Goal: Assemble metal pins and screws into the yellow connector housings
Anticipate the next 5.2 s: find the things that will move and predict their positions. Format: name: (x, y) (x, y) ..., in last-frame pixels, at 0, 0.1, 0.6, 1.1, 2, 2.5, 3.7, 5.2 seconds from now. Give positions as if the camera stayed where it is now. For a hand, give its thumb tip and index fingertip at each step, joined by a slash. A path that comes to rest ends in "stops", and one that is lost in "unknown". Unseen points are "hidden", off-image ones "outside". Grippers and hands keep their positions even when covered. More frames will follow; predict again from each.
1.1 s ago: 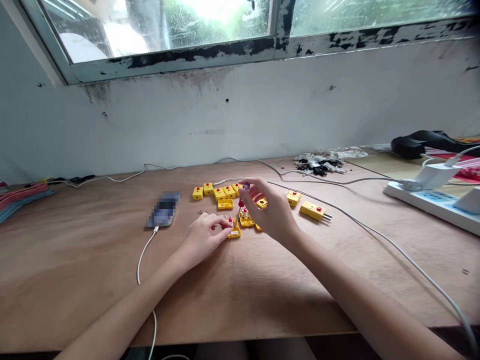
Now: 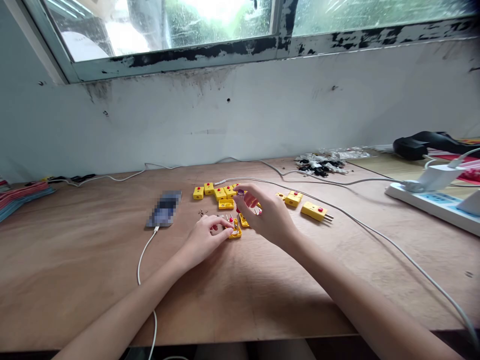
left hand: (233, 228)/(233, 231) (234, 229)/(233, 232) (233, 229)/(234, 232) (232, 228)/(233, 230) (205, 218)/(207, 220) (219, 225)/(220, 224) (232, 234)/(229, 235) (228, 231)/(226, 235)

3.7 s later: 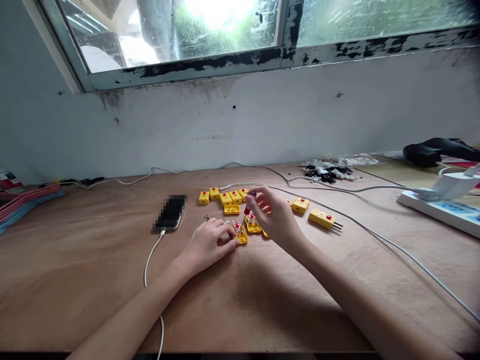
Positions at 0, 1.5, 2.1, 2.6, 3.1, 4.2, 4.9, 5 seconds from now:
left hand: (238, 240)/(236, 241) (235, 237)/(232, 241) (234, 237)/(234, 238) (240, 238)/(240, 241) (238, 238)/(237, 240) (220, 228)/(223, 230) (215, 228)/(218, 225) (217, 233)/(219, 232)

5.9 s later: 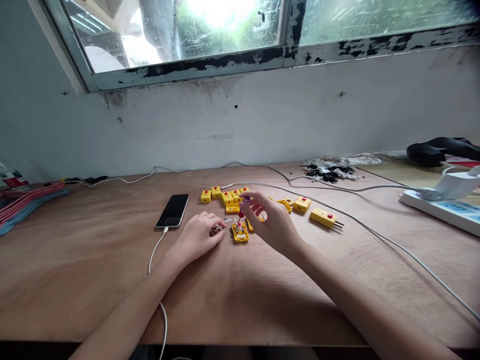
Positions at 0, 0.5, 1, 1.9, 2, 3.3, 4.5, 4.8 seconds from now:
left hand: (223, 230)/(226, 232) (223, 231)/(226, 232) (234, 235)/(235, 235) (242, 236)/(240, 238) (242, 236)/(240, 238) (238, 235)/(238, 238) stops
right hand: (242, 205)/(240, 200) (239, 210)/(235, 205) (249, 198)/(247, 192) (247, 198)/(245, 193) stops

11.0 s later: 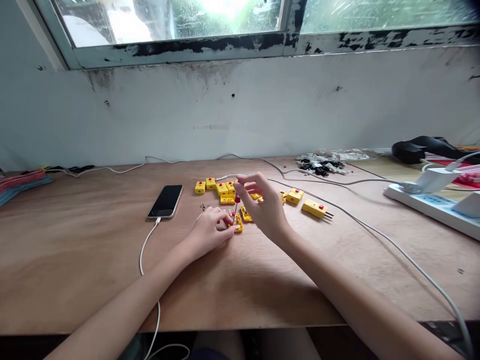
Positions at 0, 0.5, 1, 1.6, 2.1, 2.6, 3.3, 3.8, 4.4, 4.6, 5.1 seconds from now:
right hand: (235, 184)/(235, 185) (231, 189)/(227, 186) (229, 189)/(228, 186) (231, 188)/(233, 187) (232, 188)/(227, 186) (229, 189)/(226, 184) (230, 190)/(229, 184) (229, 189)/(223, 186) stops

